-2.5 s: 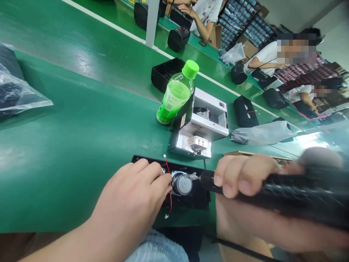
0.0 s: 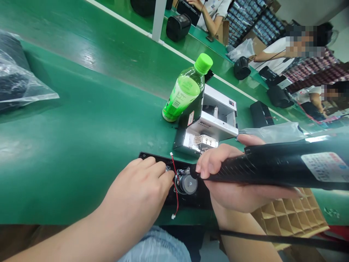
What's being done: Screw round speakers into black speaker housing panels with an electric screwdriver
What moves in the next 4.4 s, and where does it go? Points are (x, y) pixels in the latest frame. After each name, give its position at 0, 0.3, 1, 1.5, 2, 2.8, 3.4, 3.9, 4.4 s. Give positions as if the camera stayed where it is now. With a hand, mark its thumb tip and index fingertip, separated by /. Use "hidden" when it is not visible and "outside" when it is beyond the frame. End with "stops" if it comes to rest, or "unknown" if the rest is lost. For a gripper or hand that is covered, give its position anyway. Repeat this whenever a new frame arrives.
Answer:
black electric screwdriver: (273, 164) (271, 164) (322, 192) outside outside outside outside outside outside
left hand: (163, 180)/(166, 184) (162, 181)/(165, 186) (173, 179)/(176, 175) (188, 182)/(193, 181) (199, 180)/(202, 192) (201, 180)/(200, 194) (202, 190)/(200, 198) (200, 189)/(198, 200) (181, 172)/(185, 175)

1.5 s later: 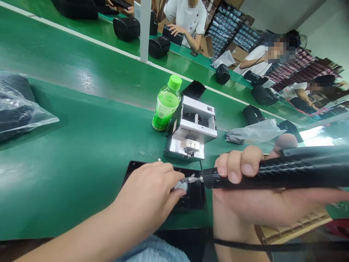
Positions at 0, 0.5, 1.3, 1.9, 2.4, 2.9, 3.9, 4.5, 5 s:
black electric screwdriver: (289, 169) (298, 158) (299, 158) (304, 163) (310, 166) (316, 173) (302, 121) (270, 115) (265, 110)
left hand: (175, 184)/(180, 183) (183, 181)/(186, 192) (184, 180)/(185, 194) (185, 189)/(185, 197) (184, 189)/(183, 199) (169, 176)/(174, 178) (178, 121)/(171, 126) unknown
right hand: outside/(283, 139) outside/(285, 132) outside/(285, 135) outside/(297, 140) outside/(305, 144) outside/(315, 143) outside/(257, 111) (313, 120)/(240, 107) (310, 115)/(237, 103)

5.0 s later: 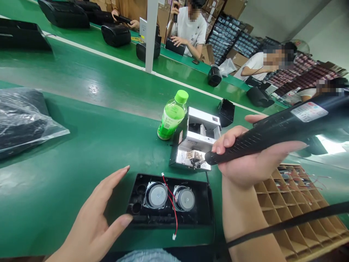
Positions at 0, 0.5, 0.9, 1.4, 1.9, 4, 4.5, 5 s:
black electric screwdriver: (278, 129) (292, 155) (251, 180) (221, 173) (218, 171) (292, 164) (282, 144) (273, 143)
left hand: (128, 207)/(125, 172) (144, 224)/(134, 174) (149, 221)/(138, 173) (149, 224)/(139, 172) (150, 223)/(140, 172) unknown
right hand: (329, 138)/(247, 119) outside/(266, 127) (334, 201)/(239, 152) (256, 175)/(213, 150) (245, 167)/(214, 149) outside/(269, 132) (345, 157)/(255, 124) (342, 154)/(253, 125)

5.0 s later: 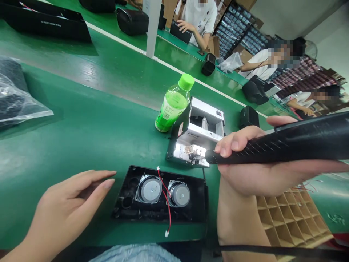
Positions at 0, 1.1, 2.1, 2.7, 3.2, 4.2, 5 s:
black electric screwdriver: (294, 141) (285, 128) (272, 185) (238, 179) (244, 179) (256, 177) (276, 180)
right hand: outside/(271, 119) outside/(249, 113) outside/(287, 141) (301, 172)/(238, 154) unknown

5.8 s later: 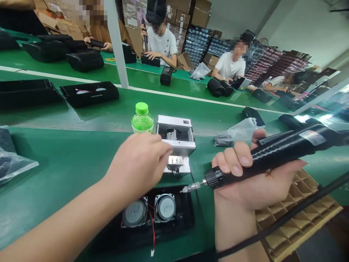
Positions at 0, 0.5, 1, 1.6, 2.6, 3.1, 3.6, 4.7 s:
black electric screwdriver: (273, 151) (279, 157) (280, 199) (248, 178) hidden hidden (197, 145) (180, 191)
black housing panel with two round speakers: (149, 212) (149, 212) (149, 212) (149, 212) (149, 212) (149, 212) (149, 212) (151, 221)
left hand: (166, 152)/(165, 159) (177, 202)/(173, 223) (167, 225)/(162, 255) (165, 223)/(160, 239) outside (170, 242)/(174, 249) (118, 237)/(106, 190) (131, 253)/(123, 197)
right hand: (315, 156)/(259, 133) (347, 162)/(269, 132) (320, 179)/(278, 161) (305, 176)/(238, 147) unknown

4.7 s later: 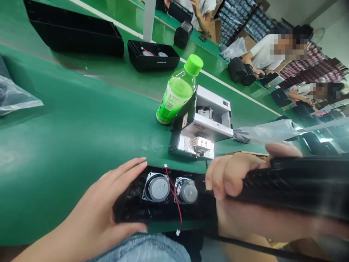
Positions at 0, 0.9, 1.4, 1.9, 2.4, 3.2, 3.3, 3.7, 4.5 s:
black electric screwdriver: (294, 186) (299, 149) (301, 135) (309, 195) (262, 176) (247, 174) (247, 173) (254, 166) (272, 169)
left hand: (146, 218)/(142, 165) (180, 183)/(177, 193) (178, 185)/(175, 194) (208, 112)/(205, 128) (149, 175)/(154, 141) (147, 221)/(145, 166) (148, 220)/(144, 165) (147, 221)/(145, 164) (149, 218)/(145, 164)

